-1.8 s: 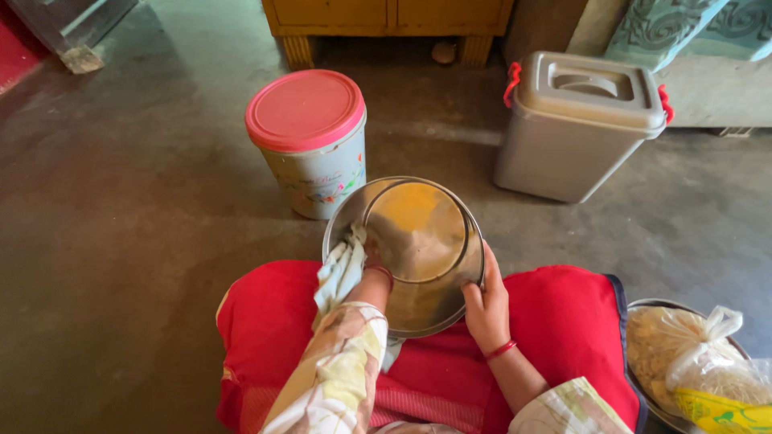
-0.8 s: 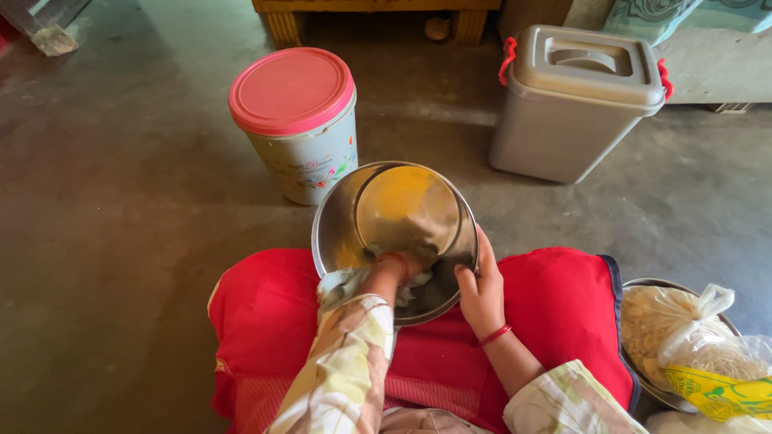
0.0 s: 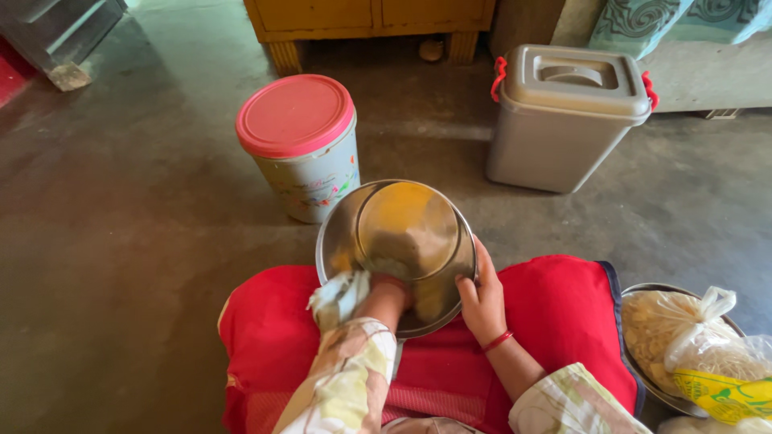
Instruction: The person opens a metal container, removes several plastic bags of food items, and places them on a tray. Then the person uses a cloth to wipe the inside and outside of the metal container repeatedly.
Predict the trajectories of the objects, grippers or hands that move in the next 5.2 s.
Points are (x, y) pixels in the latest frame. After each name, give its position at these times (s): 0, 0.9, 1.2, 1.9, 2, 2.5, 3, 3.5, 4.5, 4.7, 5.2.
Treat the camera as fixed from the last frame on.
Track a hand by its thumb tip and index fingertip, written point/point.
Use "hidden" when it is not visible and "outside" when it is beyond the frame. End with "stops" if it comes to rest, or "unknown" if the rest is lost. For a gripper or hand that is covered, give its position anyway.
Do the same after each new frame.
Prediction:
round steel container: (397, 253) (406, 247) (403, 248) (407, 240) (409, 237) (406, 252) (414, 244) (412, 249) stops
pale grey-green cloth: (341, 298) (339, 331) (337, 329) (355, 327) (354, 319) (340, 308) (344, 319) (344, 320) (347, 309) (344, 295) (355, 304)
left hand: (408, 287)/(403, 280) (440, 314)/(424, 310) (432, 314)/(425, 304) (455, 298)/(457, 284) (455, 299)/(456, 284) (406, 310)/(401, 299) (438, 309)/(424, 298) (439, 341)/(429, 309) (422, 305)/(408, 308) (396, 295)/(384, 294) (435, 294)/(440, 289)

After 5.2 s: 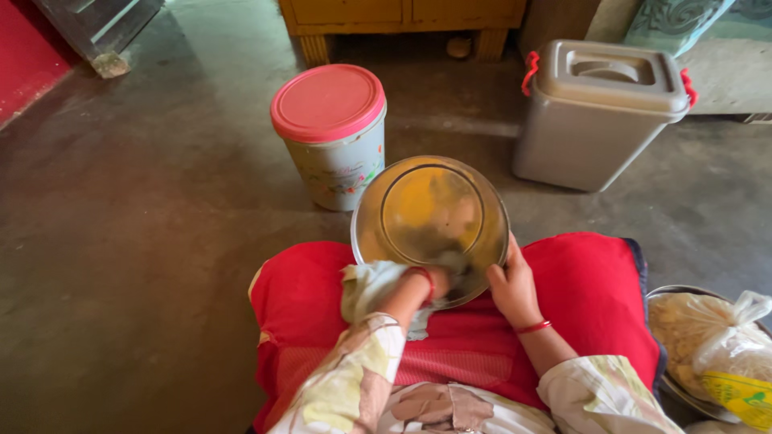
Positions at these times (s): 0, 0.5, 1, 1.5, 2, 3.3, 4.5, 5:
pale grey-green cloth: (374, 289) (372, 293) (338, 300) (364, 315) (352, 310) (354, 315) (363, 305) (365, 306)
left hand: (453, 283)/(458, 278) (461, 283)/(447, 287) (412, 286)/(401, 290) (465, 303)/(458, 296) (437, 292)/(420, 297) (442, 292)/(429, 294) (448, 292)/(453, 287) (469, 297)/(459, 295)

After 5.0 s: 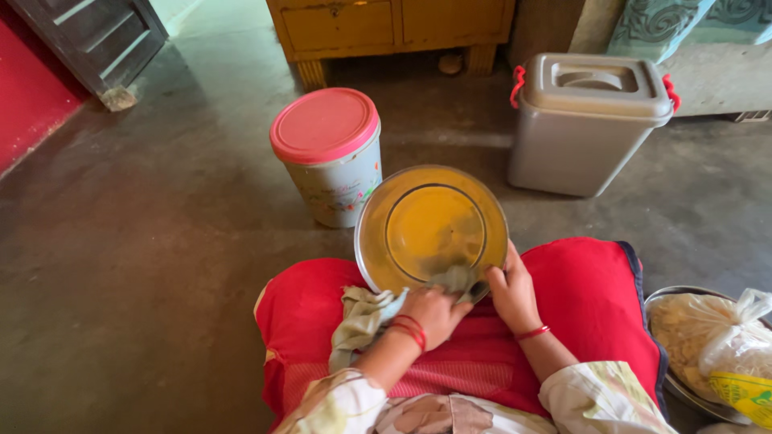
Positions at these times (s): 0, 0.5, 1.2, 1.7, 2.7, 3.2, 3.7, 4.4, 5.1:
round steel container: (432, 236) (428, 247) (427, 245) (417, 233) (430, 247) (428, 246) (470, 234) (482, 281) (438, 284)
pale grey-green cloth: (368, 319) (369, 318) (366, 313) (388, 275) (404, 297) (432, 337) (456, 299) (473, 347) (448, 327)
left hand: (468, 306)/(459, 304) (467, 296)/(449, 294) (430, 310)/(430, 297) (467, 233)/(473, 199) (410, 263)/(410, 256) (455, 300)/(458, 296) (459, 254)/(457, 256) (492, 216)/(492, 218) (458, 272)/(453, 247)
right hand: (492, 267)/(494, 233) (489, 272)/(497, 235) (489, 271)/(494, 233) (491, 273)/(496, 233) (489, 276)/(492, 237) (483, 273)/(497, 239) (536, 292)/(527, 284) (546, 338)/(532, 320) (503, 337)/(501, 316)

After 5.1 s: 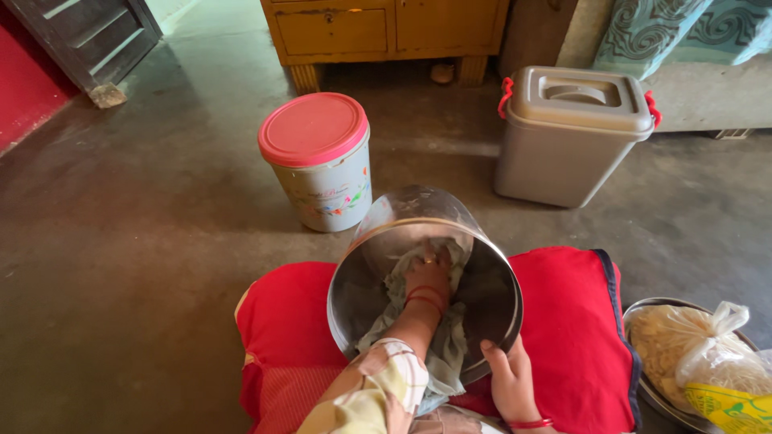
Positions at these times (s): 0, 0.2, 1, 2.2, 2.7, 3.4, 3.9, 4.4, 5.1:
round steel container: (425, 287) (423, 283) (423, 285) (417, 277) (419, 274) (443, 278) (447, 280) (426, 276) (420, 272)
pale grey-green cloth: (434, 332) (434, 330) (410, 291) (443, 328) (437, 344) (330, 407) (408, 359) (416, 340) (440, 341)
left hand: (446, 276)/(443, 252) (435, 264)/(428, 255) (454, 260)/(450, 260) (461, 283)/(455, 272) (460, 295)/(464, 282) (326, 335)/(298, 345) (458, 234)/(449, 223) (435, 277)/(420, 254) (461, 275)/(453, 264)
right hand: (487, 342)/(487, 321) (487, 341)/(487, 319) (490, 340)/(485, 325) (481, 341)/(482, 321) (491, 326)/(489, 303) (514, 319)/(505, 303) (510, 322)/(502, 309) (497, 330)/(495, 310) (490, 336)/(490, 311)

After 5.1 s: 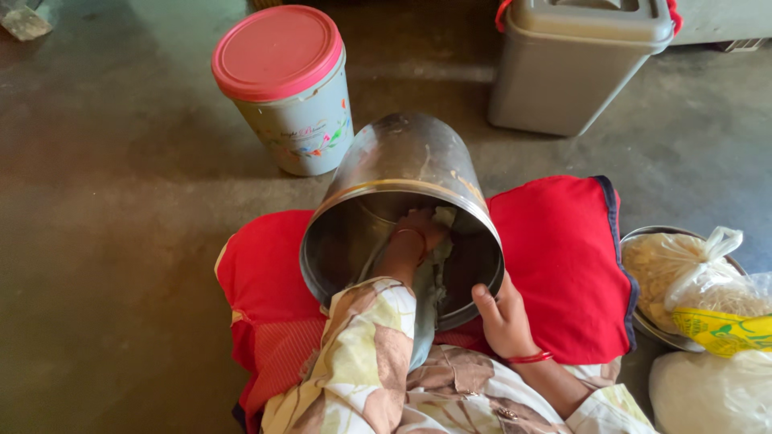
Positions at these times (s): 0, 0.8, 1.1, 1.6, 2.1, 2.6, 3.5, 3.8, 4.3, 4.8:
round steel container: (404, 219) (412, 217) (430, 191) (419, 186) (409, 198) (410, 190) (400, 182) (398, 185) (400, 184) (396, 191)
pale grey-green cloth: (427, 289) (336, 329) (332, 359) (350, 289) (352, 303) (359, 292) (355, 284) (346, 297) (354, 297) (375, 318)
left hand: (448, 221)/(440, 209) (393, 348)/(411, 330) (334, 330)/(346, 302) (437, 261)/(437, 234) (440, 260)/(414, 272) (454, 271)/(433, 250) (424, 249)/(422, 250) (419, 269)/(390, 264) (432, 254)/(423, 261) (390, 246)/(384, 237)
right hand: (479, 284)/(479, 258) (489, 259)/(484, 242) (494, 227)/(481, 224) (483, 224)/(474, 219) (470, 221)/(470, 210) (472, 217)/(481, 194) (446, 226)/(440, 233) stops

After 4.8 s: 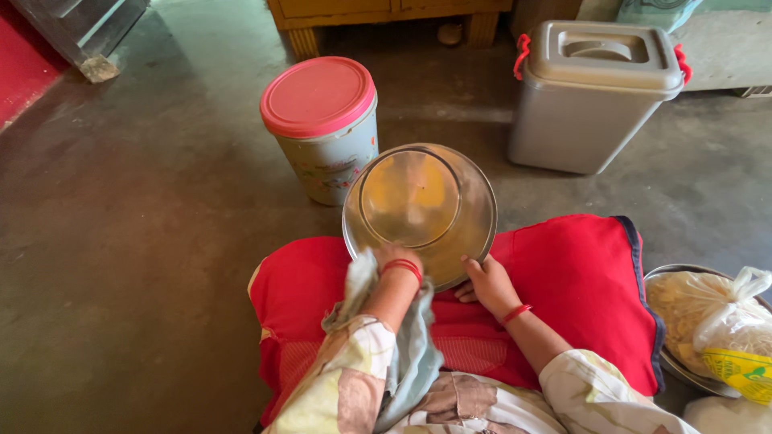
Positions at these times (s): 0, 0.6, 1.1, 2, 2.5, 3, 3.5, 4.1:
pale grey-green cloth: (398, 338) (403, 332) (408, 329) (397, 331) (399, 328) (404, 337) (419, 336) (410, 339)
left hand: (413, 268)/(407, 260) (427, 268)/(412, 261) (434, 276)/(425, 281) (424, 283)/(421, 277) (454, 277)/(457, 278) (432, 276)/(412, 272) (452, 274)/(449, 275) (445, 276)/(434, 277)
right hand: (467, 256)/(463, 259) (464, 258)/(461, 260) (466, 256)/(461, 260) (477, 246)/(471, 256) (481, 247)/(493, 226) (483, 252)/(489, 225) stops

